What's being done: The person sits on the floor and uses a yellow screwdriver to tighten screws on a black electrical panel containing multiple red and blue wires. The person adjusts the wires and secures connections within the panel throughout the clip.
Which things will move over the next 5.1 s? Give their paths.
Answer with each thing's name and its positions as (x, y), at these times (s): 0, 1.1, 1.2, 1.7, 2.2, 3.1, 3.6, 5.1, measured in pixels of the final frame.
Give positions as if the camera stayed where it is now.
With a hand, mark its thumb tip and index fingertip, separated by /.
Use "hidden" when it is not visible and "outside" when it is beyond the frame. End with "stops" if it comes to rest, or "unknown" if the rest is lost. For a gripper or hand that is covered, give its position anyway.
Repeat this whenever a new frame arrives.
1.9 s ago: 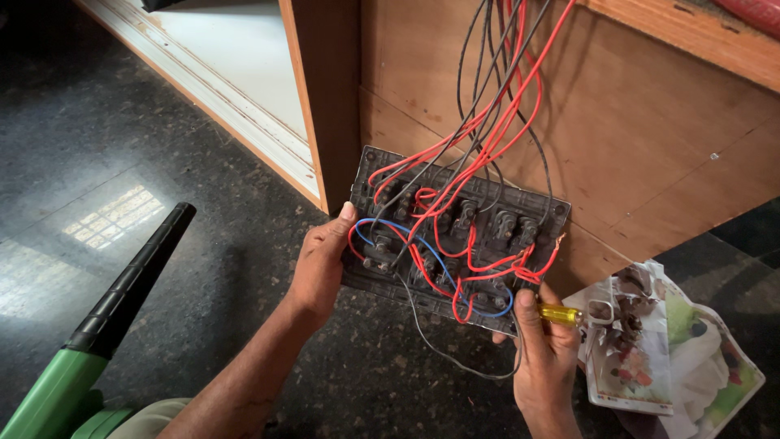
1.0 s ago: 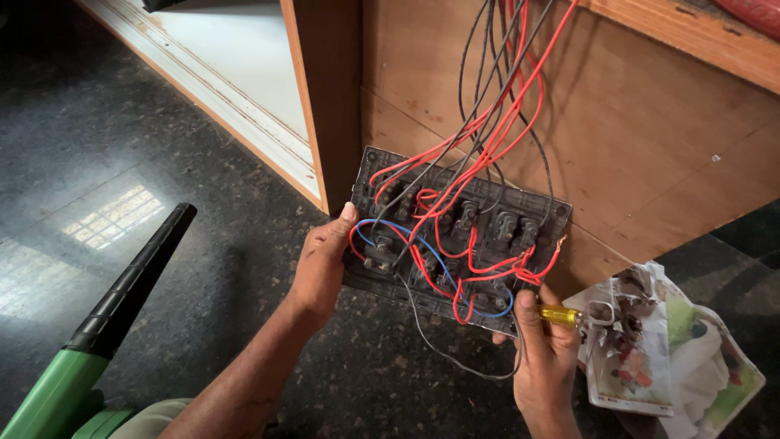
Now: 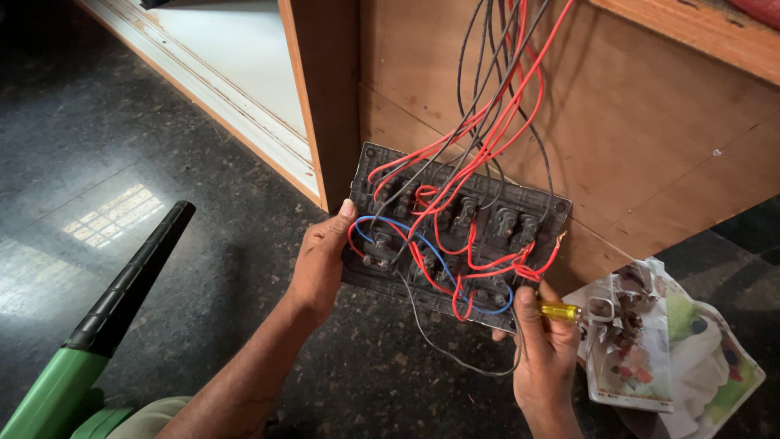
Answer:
yellow screwdriver: (555, 310) (555, 310) (555, 310) (554, 309) (555, 310) (578, 329) (631, 369) (512, 387)
right hand: (525, 293)/(513, 271) (524, 294)/(509, 280) (526, 294)/(509, 279) (525, 294)/(509, 277) (526, 294)/(508, 283) (600, 333)/(571, 309) (694, 415)/(634, 342) (489, 386)/(515, 356)

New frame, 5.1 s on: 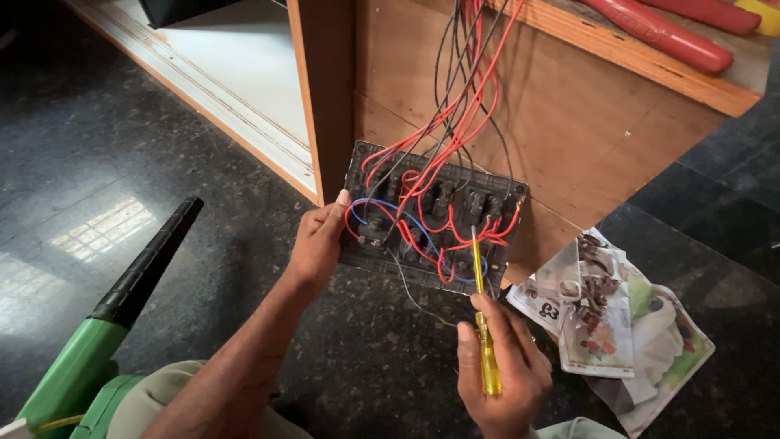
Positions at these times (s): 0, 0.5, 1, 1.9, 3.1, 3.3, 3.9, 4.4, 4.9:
yellow screwdriver: (483, 320) (484, 321) (494, 317) (452, 291) (452, 322) (438, 332) (446, 337) (445, 359) (443, 334)
right hand: (465, 321)/(484, 295) (470, 321)/(483, 296) (483, 313)/(498, 290) (438, 289)/(454, 265) (438, 322)/(449, 298) (428, 333)/(436, 310) (438, 327)/(438, 312) (436, 351)/(436, 342) (435, 315)/(433, 311)

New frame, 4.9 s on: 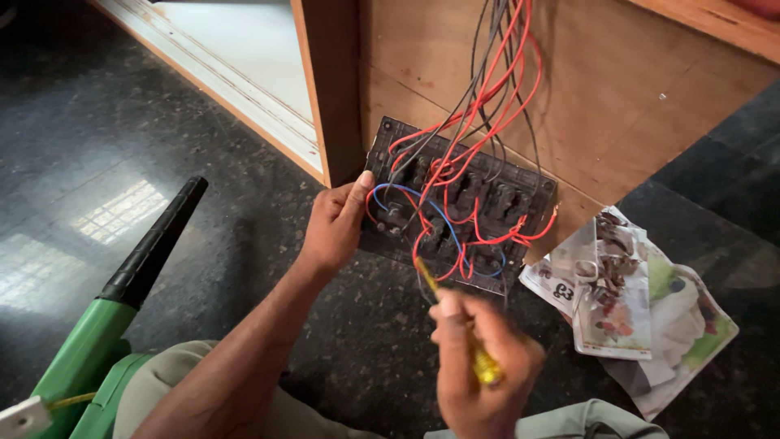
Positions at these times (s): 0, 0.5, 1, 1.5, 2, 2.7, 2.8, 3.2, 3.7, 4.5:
black electrical switch panel with wires: (453, 207) (447, 206) (443, 205) (437, 215) (439, 211) (433, 208) (434, 208) (432, 206) (432, 200) (435, 199)
yellow screwdriver: (459, 323) (527, 251) (494, 200) (474, 202) (475, 193) (460, 198) (456, 202) (418, 204) (401, 203) (391, 219)
left hand: (365, 177)/(375, 215) (363, 174)/(368, 215) (359, 171)/(371, 211) (361, 178)/(374, 218) (360, 176)/(371, 219) (357, 174)/(374, 215) (358, 177)/(374, 217) (338, 166)/(345, 130) (370, 185)/(365, 129) (376, 192)/(391, 186)
right hand: (451, 304)/(448, 299) (532, 181)/(508, 184) (495, 124)/(492, 145) (496, 112)/(457, 132) (491, 86)/(479, 118) (479, 107)/(445, 135) (476, 107)/(441, 135) (386, 180)/(420, 145) (384, 199)/(420, 128) (372, 211)/(403, 133)

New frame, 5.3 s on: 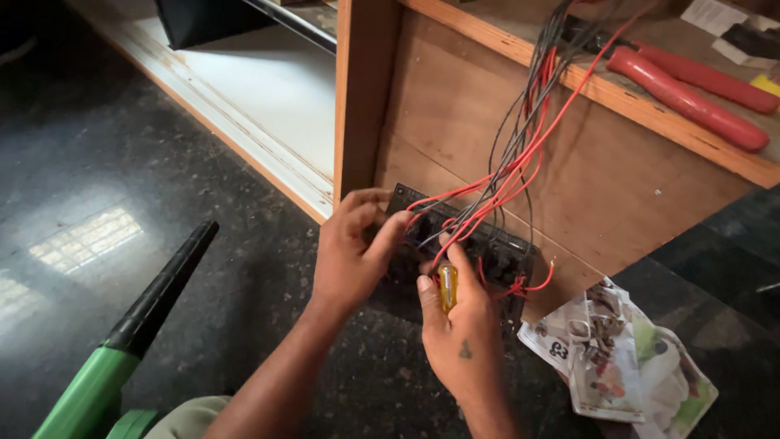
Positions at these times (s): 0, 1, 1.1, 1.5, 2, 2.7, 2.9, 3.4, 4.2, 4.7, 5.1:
black electrical switch panel with wires: (456, 265) (453, 267) (456, 266) (455, 271) (451, 270) (456, 275) (454, 280) (458, 286) stops
yellow screwdriver: (447, 288) (455, 308) (457, 307) (508, 312) (503, 277) (501, 285) (491, 256) (509, 270) (496, 230) (516, 237) (526, 277)
left hand: (410, 220)/(397, 225) (400, 205)/(397, 182) (400, 210)/(400, 178) (401, 211)/(411, 188) (400, 208)/(409, 180) (407, 226)/(417, 198) (411, 227)/(415, 206) (416, 226)/(412, 219) (414, 224)/(411, 224) (412, 222)/(408, 219) (417, 226)/(407, 225)
right hand: (424, 279)/(444, 236) (431, 293)/(442, 256) (431, 294)/(442, 260) (499, 251)/(508, 237) (489, 221)/(495, 212) (492, 234)/(512, 196) (471, 245)/(471, 223) (487, 233)/(506, 211) (454, 223)/(476, 205) (487, 229)/(496, 228) (496, 229)/(499, 228)

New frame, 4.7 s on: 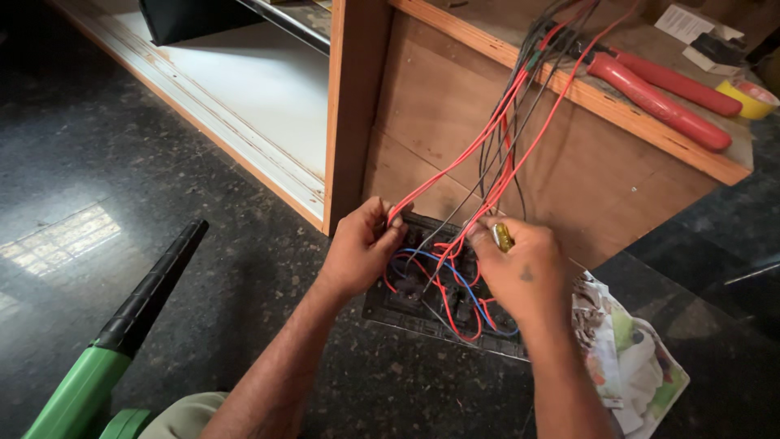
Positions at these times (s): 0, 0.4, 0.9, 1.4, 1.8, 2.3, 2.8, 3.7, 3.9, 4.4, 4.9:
black electrical switch panel with wires: (452, 285) (452, 284) (446, 282) (442, 279) (441, 281) (450, 280) (452, 281) (445, 273) (445, 271) stops
yellow screwdriver: (502, 239) (513, 277) (518, 262) (492, 252) (525, 300) (547, 384) (592, 380) (529, 338) stops
left hand: (402, 226)/(398, 223) (407, 229)/(398, 229) (404, 224)/(396, 227) (384, 239)/(395, 225) (387, 237)/(400, 220) (398, 221)/(403, 219) (396, 228)/(389, 202) (372, 241)/(400, 255) stops
right hand: (475, 232)/(483, 230) (484, 231)/(486, 231) (485, 237)/(492, 238) (462, 239)/(481, 231) (496, 257)/(507, 249) (610, 348)/(591, 343) (655, 389)/(596, 359) (567, 372)/(526, 323) (581, 373)/(525, 328) (573, 360)/(524, 330) (570, 352)/(526, 325)

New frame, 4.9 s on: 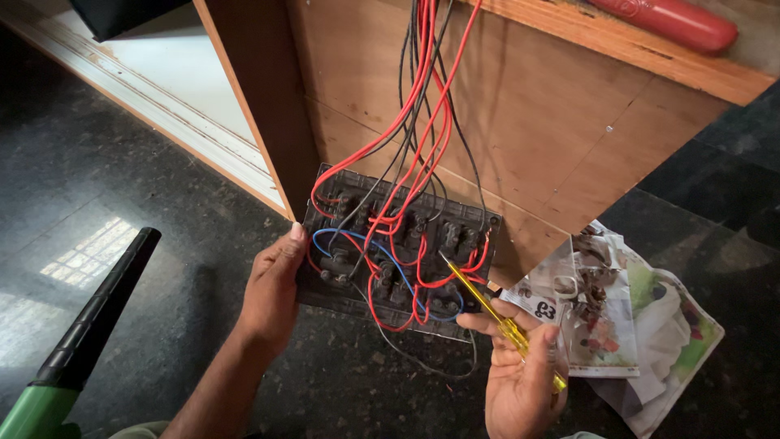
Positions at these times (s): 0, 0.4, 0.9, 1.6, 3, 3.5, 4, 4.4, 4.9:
right hand: (554, 335)/(502, 305) (552, 335)/(501, 307) (552, 333)/(498, 306) (548, 330)/(497, 305) (546, 331)/(492, 306) (544, 332)/(491, 308) (543, 333)/(490, 311) (540, 333)/(492, 314) (584, 350)/(505, 315)

